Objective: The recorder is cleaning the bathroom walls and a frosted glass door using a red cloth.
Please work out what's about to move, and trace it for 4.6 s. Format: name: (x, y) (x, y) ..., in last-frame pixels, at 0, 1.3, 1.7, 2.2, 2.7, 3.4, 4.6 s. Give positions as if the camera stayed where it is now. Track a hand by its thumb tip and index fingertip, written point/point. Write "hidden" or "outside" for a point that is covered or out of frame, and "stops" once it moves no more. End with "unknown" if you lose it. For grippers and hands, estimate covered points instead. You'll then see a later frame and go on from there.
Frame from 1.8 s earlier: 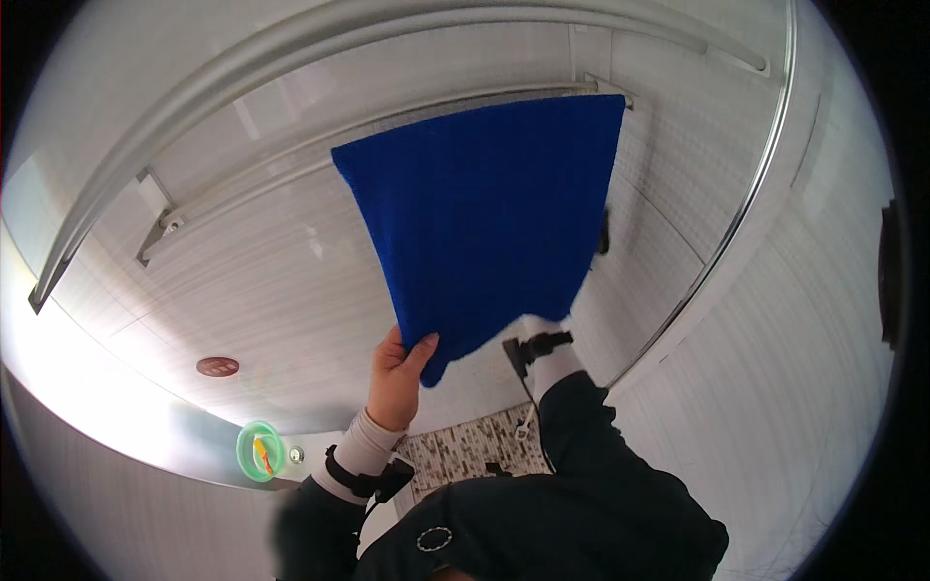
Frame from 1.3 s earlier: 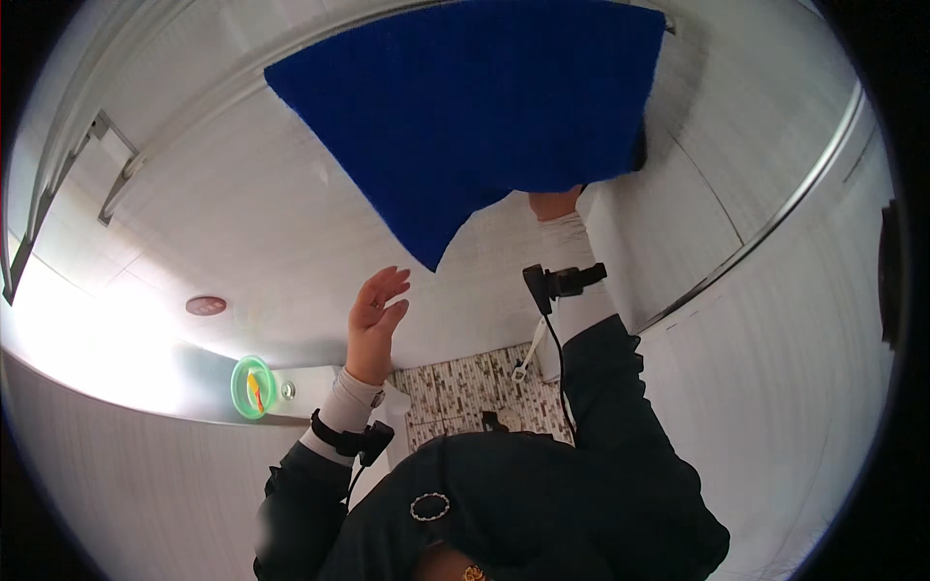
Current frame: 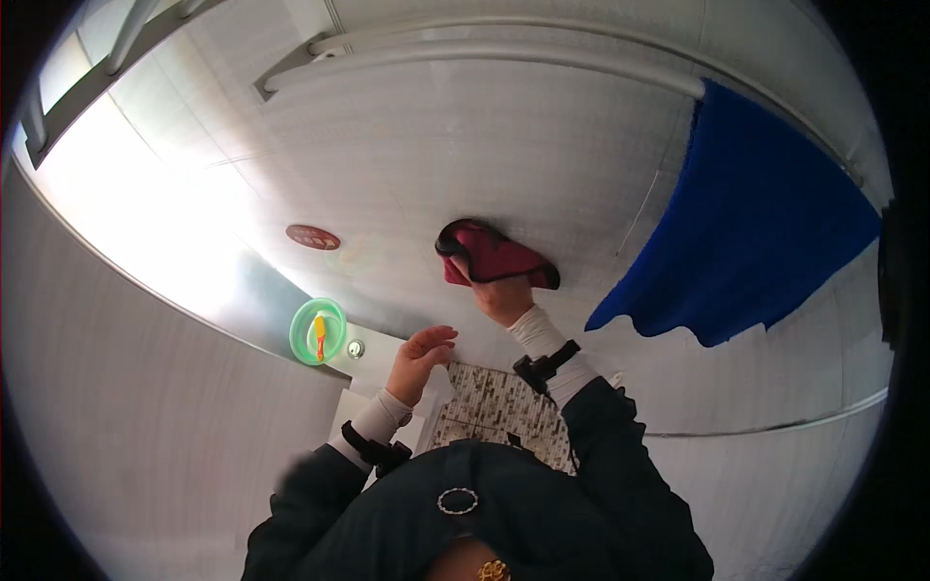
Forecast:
red cloth with dark backing: (494, 254) (693, 157) (465, 213) (658, 200) (556, 324) (441, 292) (396, 87)
left hand: (445, 350)/(449, 331) (355, 355)/(356, 342) (391, 353)/(392, 339) (373, 409)/(374, 398) (454, 415)/(455, 402) (417, 409)/(416, 397) (425, 156)/(424, 119)
right hand: (485, 281)/(463, 258) (675, 158)/(710, 141) (454, 249)/(431, 218) (628, 224)/(641, 189) (555, 345)/(544, 339) (440, 310)/(426, 302) (480, 189)/(466, 159)

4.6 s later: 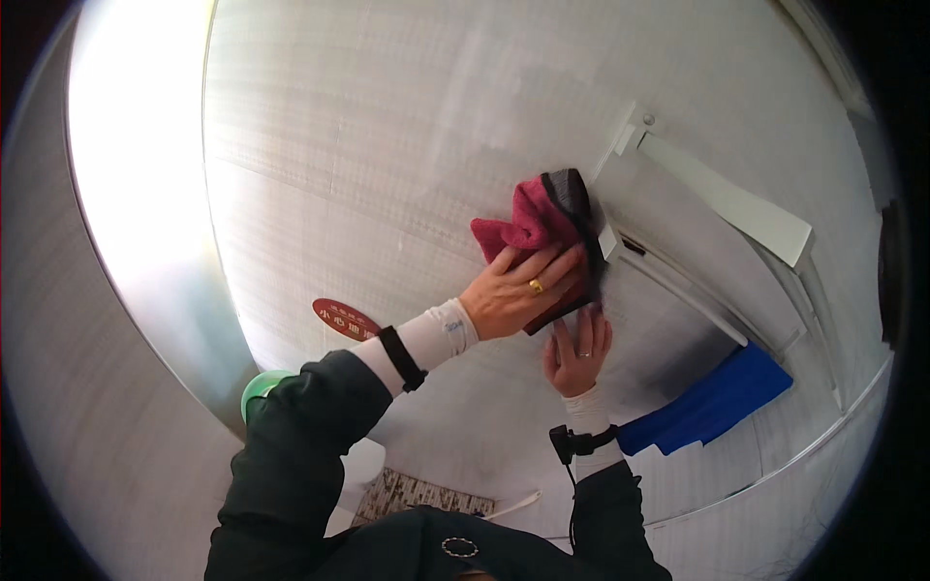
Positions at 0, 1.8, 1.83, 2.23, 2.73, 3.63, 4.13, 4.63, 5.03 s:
red cloth with dark backing: (545, 240) (301, 211) (278, 205) (246, 280) (323, 326) (266, 265) (376, 382) (453, 354) (321, 247)
left hand: (542, 306)/(563, 281) (348, 259)/(325, 220) (319, 236)/(292, 202) (256, 273)/(248, 273) (339, 322)/(327, 311) (288, 267)/(267, 260) (383, 374)/(384, 375) (472, 377)/(468, 357) (375, 263)/(347, 241)
right hand: (554, 339)/(559, 316) (574, 337)/(577, 310) (573, 336)/(575, 309) stops

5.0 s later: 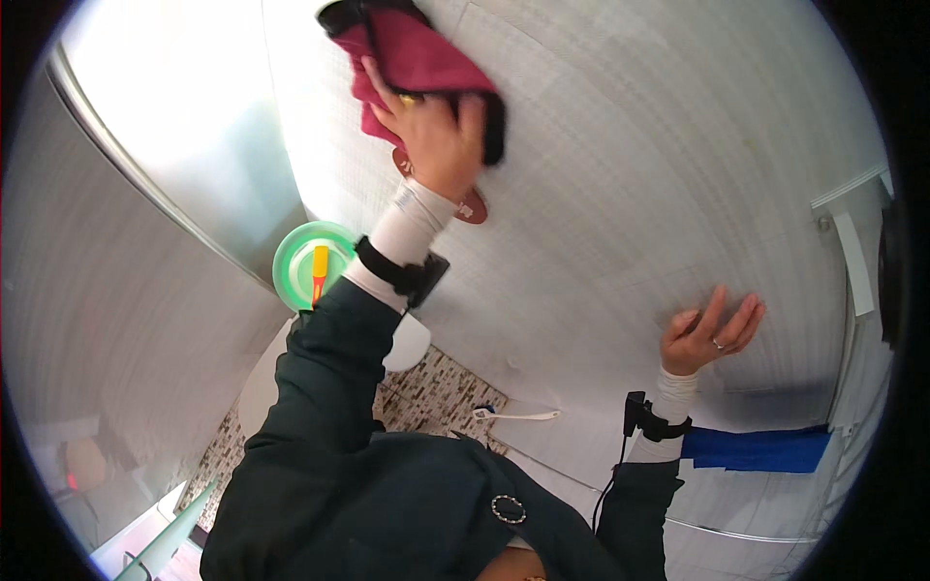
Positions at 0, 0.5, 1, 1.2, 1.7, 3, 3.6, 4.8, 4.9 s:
red cloth with dark backing: (414, 76) (576, 293) (301, 103) (329, 172) (448, 221) (430, 252) (540, 306) (308, 482) (274, 491)
left hand: (493, 116)/(456, 75) (558, 322)/(580, 315) (313, 101)/(287, 100) (347, 170)/(331, 159) (488, 233)/(468, 217) (427, 236)/(414, 231) (531, 293)/(534, 290) (315, 507)/(288, 478) (281, 516)/(256, 490)

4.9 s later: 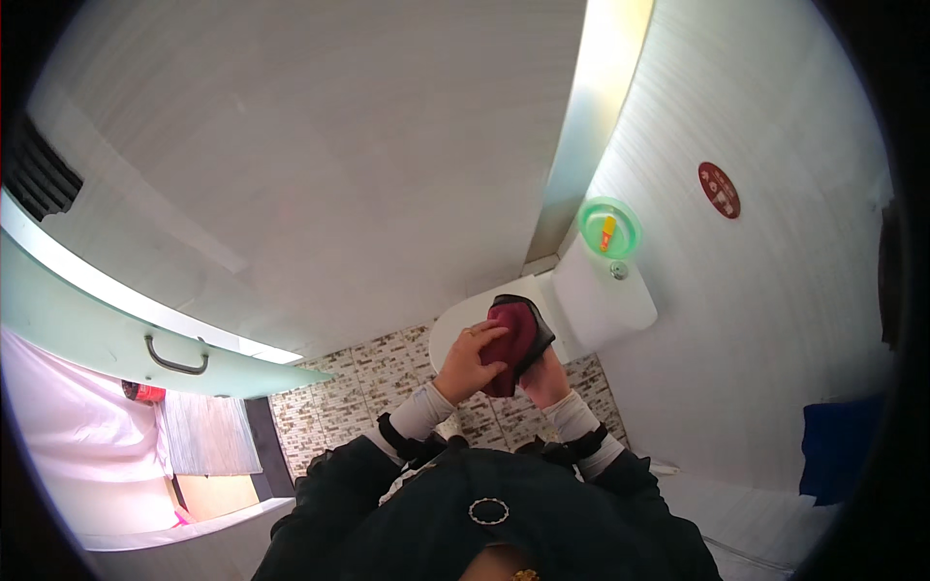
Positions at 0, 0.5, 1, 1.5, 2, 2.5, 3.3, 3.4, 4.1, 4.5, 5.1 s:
red cloth with dark backing: (513, 341) (435, 311) (474, 152) (434, 70) (575, 9) (401, 16) (444, 107) (417, 94) (537, 219) (581, 67) (557, 163)
left hand: (502, 366)/(504, 327) (424, 330)/(436, 305) (375, 142)/(370, 95) (337, 90)/(323, 52) (330, 91)/(314, 53) (326, 92)/(308, 57) (322, 94)/(302, 57) (325, 90)/(305, 53) (342, 80)/(320, 42) (333, 87)/(310, 45) (328, 93)/(302, 52)
right hand: (546, 331)/(517, 323) (452, 306)/(430, 308) (493, 139)/(498, 130) (405, 104)/(413, 77) (542, 12)/(569, 5) (413, 33)/(400, 9) (412, 132)/(429, 107) (413, 115)/(415, 83) (548, 207)/(546, 209) (601, 51)/(585, 48) (565, 144)/(553, 143)

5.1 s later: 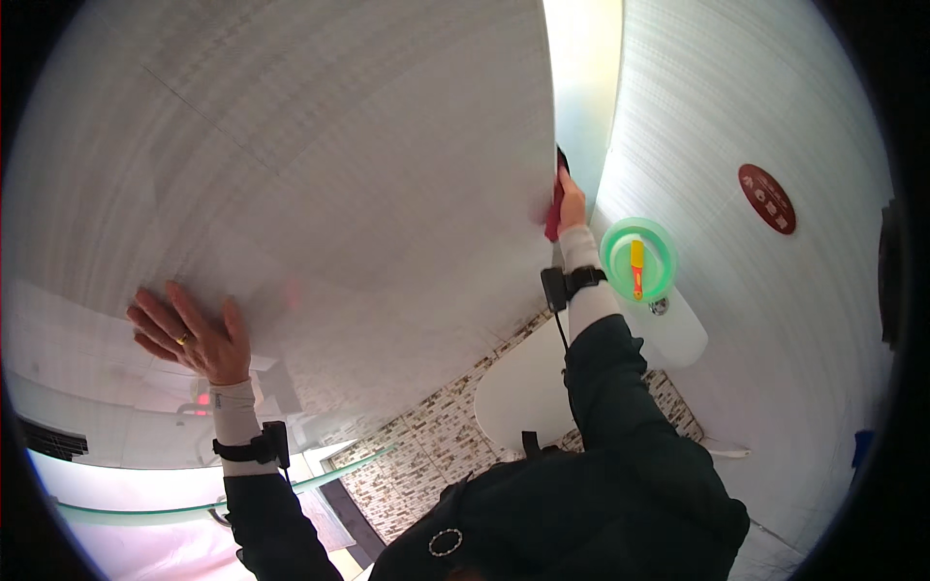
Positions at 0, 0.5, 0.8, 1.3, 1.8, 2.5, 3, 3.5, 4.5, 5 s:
red cloth with dark backing: (557, 196) (546, 269) (525, 238) (534, 184) (301, 244) (259, 187) (222, 185) (242, 247) (145, 347) (131, 458)
left hand: (232, 305)/(169, 281) (226, 322)/(157, 295) (230, 314)/(166, 290) (229, 299)/(173, 278) (237, 292)/(188, 266) (241, 288)/(201, 263) (256, 310)/(193, 306) (287, 268)/(220, 251) (175, 349)/(137, 354) (123, 462)/(126, 472)
right hand: (559, 170)/(543, 169) (561, 255)/(548, 259) (501, 253)/(507, 245) (521, 193)/(541, 176) (324, 261)/(300, 233) (278, 219)/(256, 192) (228, 265)/(210, 197) (271, 187)/(239, 139) (299, 123)/(278, 59) (306, 110)/(291, 43)

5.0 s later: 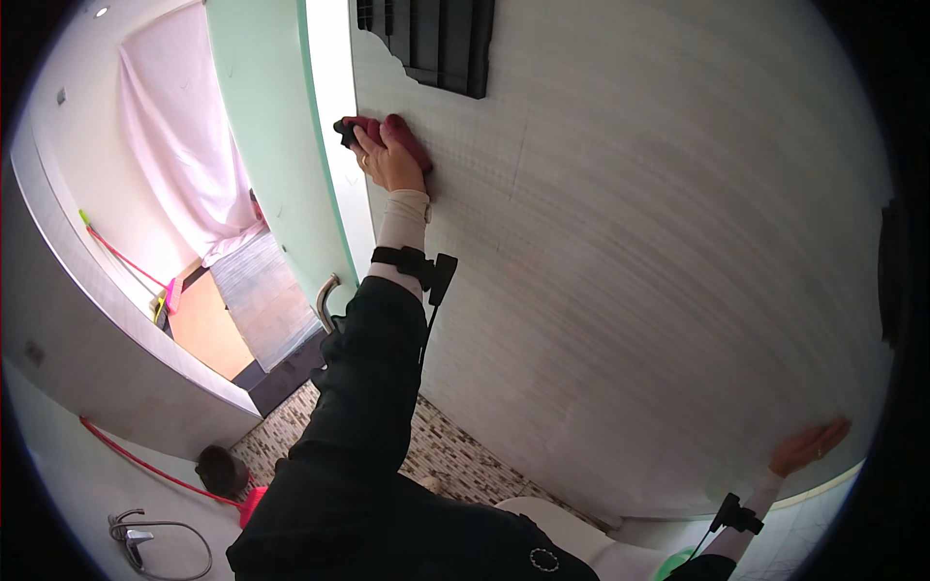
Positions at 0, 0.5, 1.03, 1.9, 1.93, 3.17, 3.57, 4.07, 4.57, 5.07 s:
red cloth with dark backing: (387, 142) (566, 180) (560, 173) (821, 339) (832, 347) (488, 221) (388, 226) (423, 331) (503, 251) (463, 370)
left hand: (380, 129)/(354, 129) (580, 217)/(557, 165) (604, 204)/(552, 152) (809, 382)/(828, 323) (813, 391)/(838, 340) (514, 216)/(469, 184) (395, 218)/(379, 204) (408, 313)/(413, 315) (538, 282)/(504, 233) (444, 352)/(447, 354)
right hand: (820, 426)/(844, 412) (824, 428)/(848, 417) (818, 435)/(843, 424) (809, 423)/(833, 409) (809, 424)/(833, 410) (793, 410)/(814, 395) (773, 414)/(801, 396) (773, 413)/(805, 398) stops

